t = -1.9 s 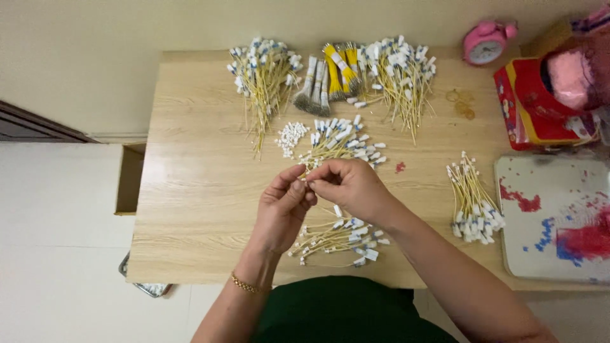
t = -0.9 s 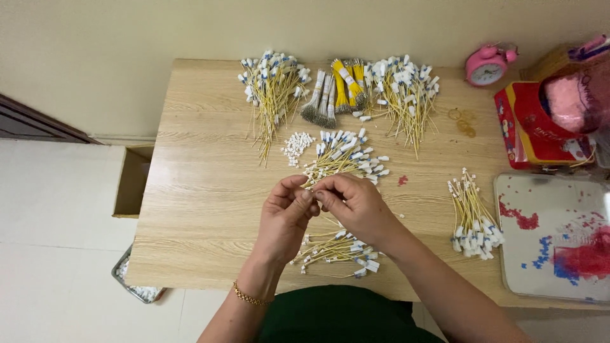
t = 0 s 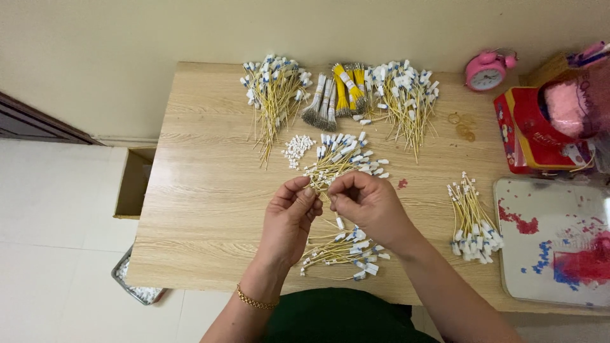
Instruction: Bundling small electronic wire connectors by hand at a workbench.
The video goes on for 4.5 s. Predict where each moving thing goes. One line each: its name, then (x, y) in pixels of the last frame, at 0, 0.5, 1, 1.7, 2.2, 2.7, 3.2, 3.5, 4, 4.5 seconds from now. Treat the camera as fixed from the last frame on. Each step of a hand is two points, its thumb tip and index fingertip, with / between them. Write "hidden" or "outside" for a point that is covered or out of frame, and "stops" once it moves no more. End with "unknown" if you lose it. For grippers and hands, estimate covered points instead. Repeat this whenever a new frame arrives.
yellow wire with white connectors: (325, 194) (326, 194) (324, 195) (322, 196) (322, 201) (324, 200) (328, 234) hidden hidden hidden
left hand: (310, 189)/(307, 180) (313, 190)/(311, 179) (316, 195)/(313, 180) (313, 192)/(312, 179) (318, 201)/(315, 182) (323, 202)/(322, 185) (303, 239)/(303, 234) (308, 217)/(307, 211) (314, 211)/(314, 208) (307, 204)/(310, 201)
right hand: (332, 202)/(331, 194) (329, 192)/(323, 192) (328, 202)/(326, 199) (329, 198)/(324, 196) (329, 207)/(326, 203) (328, 211)/(326, 204) (347, 239)/(342, 240) (355, 239)/(347, 239) (400, 223)/(402, 212) (398, 223)/(398, 219)

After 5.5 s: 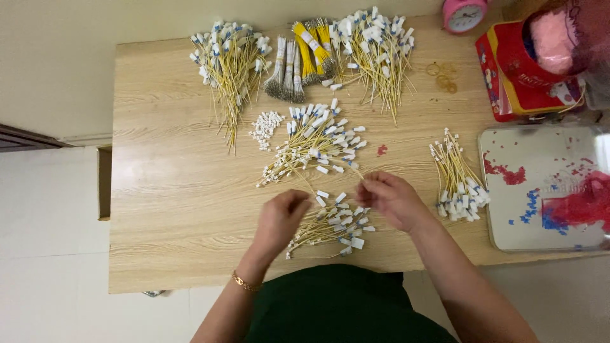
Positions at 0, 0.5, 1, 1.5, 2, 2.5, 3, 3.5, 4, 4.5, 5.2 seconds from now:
yellow wire with white connectors: (343, 163) (331, 168) (251, 167) (269, 177) (282, 191) (285, 199) (289, 205) (288, 210) (291, 209) (291, 211) (297, 213)
left hand: (310, 207)/(309, 198) (324, 202)/(330, 197) (273, 199)/(267, 196) (269, 200)/(263, 195) (274, 197)/(275, 188) (279, 205)/(271, 187) (284, 208)/(275, 187) (286, 216)/(278, 192) (286, 210)/(278, 187) (284, 213)/(277, 188) (293, 217)/(290, 196)
right hand: (367, 183)/(365, 181) (332, 189)/(329, 191) (382, 178)/(382, 174) (372, 168)/(375, 167) (326, 204)/(327, 194) (297, 206)/(296, 196) (289, 212)/(288, 207) (287, 218)/(288, 213) (291, 214)/(290, 208) (298, 217)/(293, 210) (299, 218)/(295, 214)

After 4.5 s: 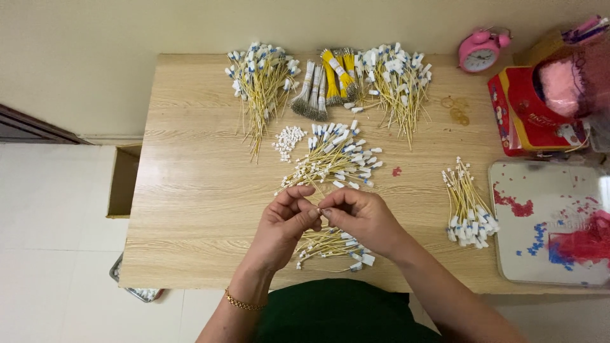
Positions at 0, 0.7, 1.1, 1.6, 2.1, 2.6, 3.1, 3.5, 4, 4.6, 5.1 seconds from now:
yellow wire with white connectors: hidden hidden hidden (314, 181) (313, 181) (313, 188) (321, 190) (313, 199) (317, 202) stops
left hand: (316, 211)/(310, 189) (319, 218)/(317, 199) (290, 215)/(290, 213) (299, 185)/(300, 179) (290, 183)/(287, 175) (286, 200)/(285, 193) (304, 197)/(303, 188) (308, 204)/(302, 189) (313, 208)/(308, 190) stops
right hand: (328, 216)/(323, 210) (325, 219)/(321, 216) (370, 208)/(369, 204) (396, 192)/(398, 185) (400, 193)/(400, 187) (395, 190)/(395, 190) (345, 199)/(346, 192) (321, 210)/(318, 203) (320, 201)/(319, 199) stops

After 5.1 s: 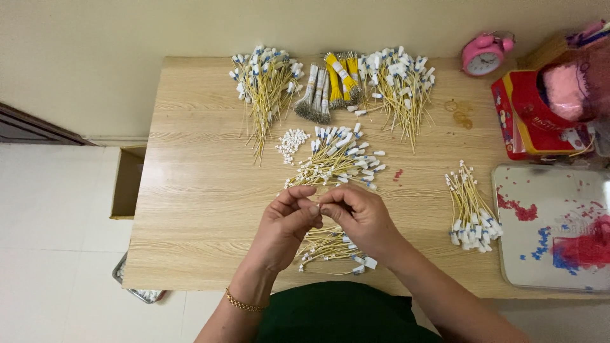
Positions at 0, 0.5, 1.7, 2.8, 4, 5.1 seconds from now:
yellow wire with white connectors: (319, 206) (320, 208) (319, 225) hidden hidden hidden
yellow wire with white connectors: hidden hidden hidden (322, 187) (316, 210) (323, 216)
left hand: (316, 209)/(312, 190) (319, 211)/(313, 190) (299, 239)/(301, 227) (298, 199)/(296, 195) (315, 211)/(308, 191) (320, 219)/(314, 196)
right hand: (323, 206)/(321, 203) (325, 207)/(319, 205) (330, 225)/(329, 220) (392, 190)/(396, 184) (321, 209)/(317, 207) (328, 221)/(326, 219)

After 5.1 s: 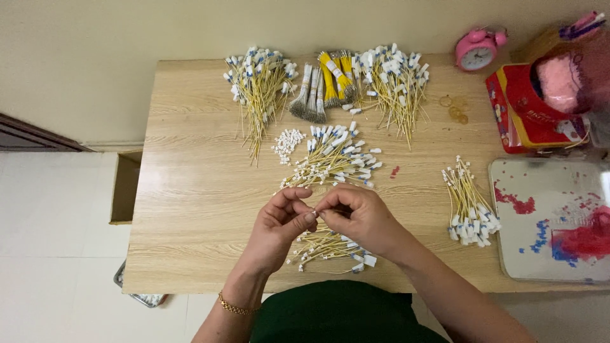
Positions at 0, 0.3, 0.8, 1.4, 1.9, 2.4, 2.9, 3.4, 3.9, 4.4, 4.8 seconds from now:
yellow wire with white connectors: hidden hidden hidden hidden (318, 178) (324, 170) (313, 187) (311, 198) stops
left hand: (315, 216)/(309, 193) (318, 231)/(316, 211) (290, 210)/(288, 204) (303, 183)/(301, 176) (308, 189)/(304, 184) (302, 173)/(303, 169) (292, 183)/(293, 185) (302, 197)/(299, 188) (306, 200)/(302, 187) (302, 195)/(300, 183) (305, 197)/(300, 182)
right hand: (323, 217)/(321, 215) (324, 228)/(319, 227) (393, 191)/(395, 187) (397, 195)/(401, 190) (401, 187)/(402, 186) (365, 182)/(367, 173) (313, 206)/(311, 198) (311, 206)/(309, 202) (315, 206)/(309, 203) (313, 201)/(308, 200) (319, 207)/(315, 198)

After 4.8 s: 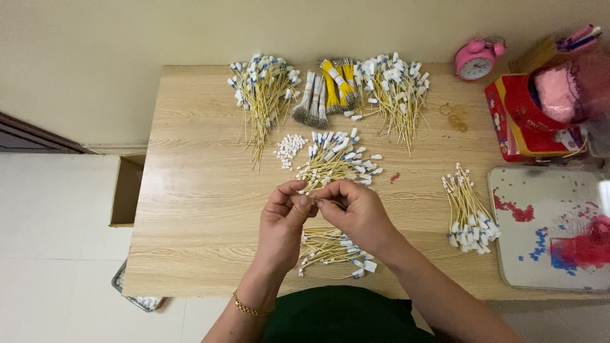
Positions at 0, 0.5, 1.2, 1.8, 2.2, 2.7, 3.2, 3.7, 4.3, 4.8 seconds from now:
yellow wire with white connectors: hidden hidden hidden (341, 185) (329, 190) (324, 195) (318, 202) (318, 211) (321, 217) (323, 218)
left hand: (308, 196)/(304, 182) (311, 209)/(313, 201) (311, 193)/(309, 188) (333, 191)/(329, 185) (307, 196)/(305, 192) (312, 204)/(306, 191) (316, 211)/(307, 191) (321, 216)/(311, 193) (322, 219)/(314, 193) (320, 224)/(313, 196)
right hand: (322, 207)/(318, 198) (322, 214)/(321, 213) (392, 191)/(395, 192) (395, 199)/(396, 193) (391, 189)/(394, 191) (335, 206)/(333, 206) (327, 211)/(324, 207) (321, 214)/(317, 214) (324, 218)/(321, 217) (329, 225)/(326, 220)

